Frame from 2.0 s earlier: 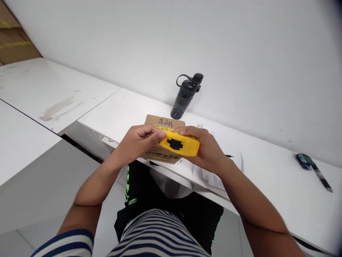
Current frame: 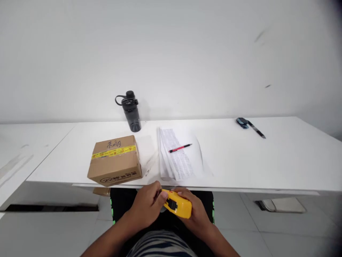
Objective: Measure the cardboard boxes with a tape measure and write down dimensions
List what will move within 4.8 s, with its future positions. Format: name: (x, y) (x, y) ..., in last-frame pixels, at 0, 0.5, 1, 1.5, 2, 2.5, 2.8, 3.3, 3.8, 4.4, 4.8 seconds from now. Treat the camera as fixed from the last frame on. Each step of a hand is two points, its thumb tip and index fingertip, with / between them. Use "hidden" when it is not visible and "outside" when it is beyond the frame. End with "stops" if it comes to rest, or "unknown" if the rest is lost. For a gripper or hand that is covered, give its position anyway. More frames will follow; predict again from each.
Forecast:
yellow tape measure: (176, 204) (196, 187) (181, 147) (177, 157) (177, 165) stops
red and black pen: (180, 148) (180, 148) (185, 146) (223, 160) (192, 137) (193, 136) (194, 136) stops
stack of white paper sheets: (179, 153) (179, 153) (179, 153) (190, 179) (184, 169) stops
left hand: (168, 191)/(160, 199) (198, 197)/(192, 180) (186, 139)/(182, 140) (183, 156)/(180, 154) (185, 166)/(179, 163) stops
right hand: (174, 207)/(177, 196) (189, 199)/(202, 179) (189, 145)/(184, 145) (208, 150)/(208, 147) (178, 134)/(181, 142) (180, 135)/(181, 142) stops

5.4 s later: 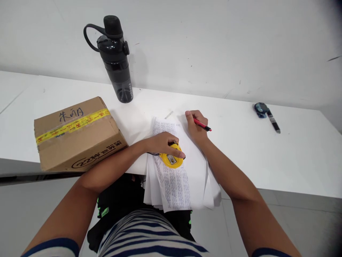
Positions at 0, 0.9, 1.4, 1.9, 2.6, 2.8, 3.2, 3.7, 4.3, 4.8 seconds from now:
yellow tape measure: (172, 156) (172, 156) (172, 158) (130, 242) (93, 106) (104, 110) (109, 109) (117, 108) (90, 173) (86, 176)
red and black pen: (200, 124) (193, 121) (164, 128) stops
left hand: (183, 158)/(172, 152) (183, 158)/(173, 153) (183, 158)/(173, 153) outside/(117, 239) outside (41, 150)/(41, 163) (44, 149)/(51, 159) (46, 147)/(46, 159) (53, 102)/(61, 110) (74, 113)/(81, 124)
right hand: (187, 111)/(186, 117) (184, 115)/(188, 110) (180, 115)/(185, 106) outside/(134, 199) (107, 116)/(106, 97) (110, 121)/(105, 102) (116, 118)/(108, 101) (123, 117)/(116, 104) (73, 207)/(39, 177) (62, 219)/(58, 169)

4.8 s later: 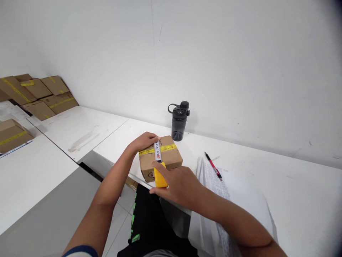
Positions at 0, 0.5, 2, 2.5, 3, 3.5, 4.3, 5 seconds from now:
yellow tape measure: (160, 176) (163, 173) (196, 128) (202, 132) (200, 142) (246, 140) (215, 144) (211, 143)
small cardboard box with yellow tape: (160, 157) (160, 157) (150, 161) (181, 160) stops
left hand: (162, 138)/(159, 145) (161, 139)/(159, 145) (132, 151)/(136, 141) (149, 134)/(153, 138) (183, 139)/(172, 151) (153, 135)/(146, 144) (166, 149)/(160, 159) (165, 149)/(160, 159)
right hand: (151, 191)/(153, 164) (155, 187)/(156, 162) (194, 131)/(198, 120) (194, 138)/(212, 111) (195, 154)/(196, 126) (242, 147)/(243, 122) (216, 152)/(208, 139) (212, 151)/(205, 137)

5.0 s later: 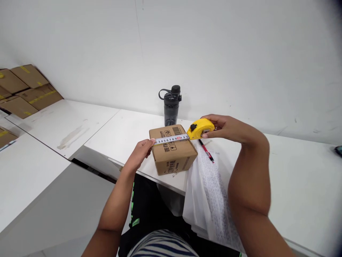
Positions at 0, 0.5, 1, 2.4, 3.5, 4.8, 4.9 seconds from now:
yellow tape measure: (201, 128) (200, 129) (199, 129) (223, 180) (221, 176) (223, 173) (223, 173)
red and black pen: (206, 150) (206, 150) (206, 150) (218, 141) (243, 152) (245, 153) (246, 152)
left hand: (155, 138)/(151, 149) (155, 138)/(150, 149) (151, 140)/(144, 150) (229, 196)/(223, 180) (228, 190)/(220, 168) (228, 182)/(232, 175) (228, 183)/(232, 175)
right hand: (202, 136)/(196, 123) (202, 136)/(196, 124) (202, 137)/(201, 127) (216, 137)/(210, 135) (223, 145)/(227, 154) (225, 146)/(228, 155) (226, 145)/(228, 154)

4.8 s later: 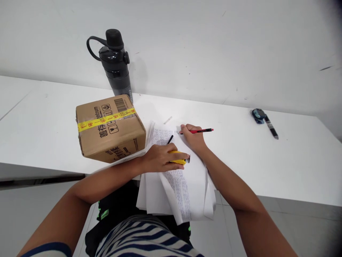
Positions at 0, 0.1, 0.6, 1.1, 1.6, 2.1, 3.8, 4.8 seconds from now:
yellow tape measure: (178, 158) (179, 158) (179, 158) (179, 159) (153, 219) (110, 215) (141, 111) (141, 112)
red and black pen: (197, 131) (198, 130) (198, 129) (199, 131) (156, 127) stops
right hand: (181, 126)/(183, 136) (181, 126)/(183, 135) (183, 125)/(183, 134) (183, 124)/(181, 131) (155, 222)/(154, 137) (125, 201)/(102, 188) (152, 121)/(145, 111) (144, 124)/(141, 112)

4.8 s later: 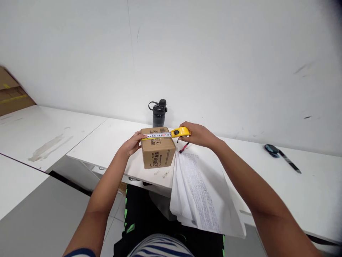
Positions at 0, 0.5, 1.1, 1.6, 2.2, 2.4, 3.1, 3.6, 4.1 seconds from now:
yellow tape measure: (181, 132) (180, 141) (164, 156) (178, 151) (193, 151) (194, 152) (158, 167) (174, 149) (175, 138)
small cardboard box with yellow tape: (158, 147) (158, 147) (158, 147) (158, 147) (158, 149) (154, 147) (142, 150) stops
left hand: (148, 135)/(146, 132) (139, 126)/(137, 119) (163, 129)/(163, 129) (173, 128)/(168, 131) (175, 149)/(171, 131) (160, 159)/(159, 130) (142, 155)/(142, 164) (134, 141)/(129, 151) (133, 143)/(128, 151)
right hand: (182, 139)/(180, 132) (175, 149)/(177, 137) (156, 157)/(165, 145) (176, 155)/(180, 141) (187, 155)/(195, 141) (187, 155)/(195, 143) (156, 173)/(156, 166) (176, 155)/(170, 147) (180, 141)/(171, 135)

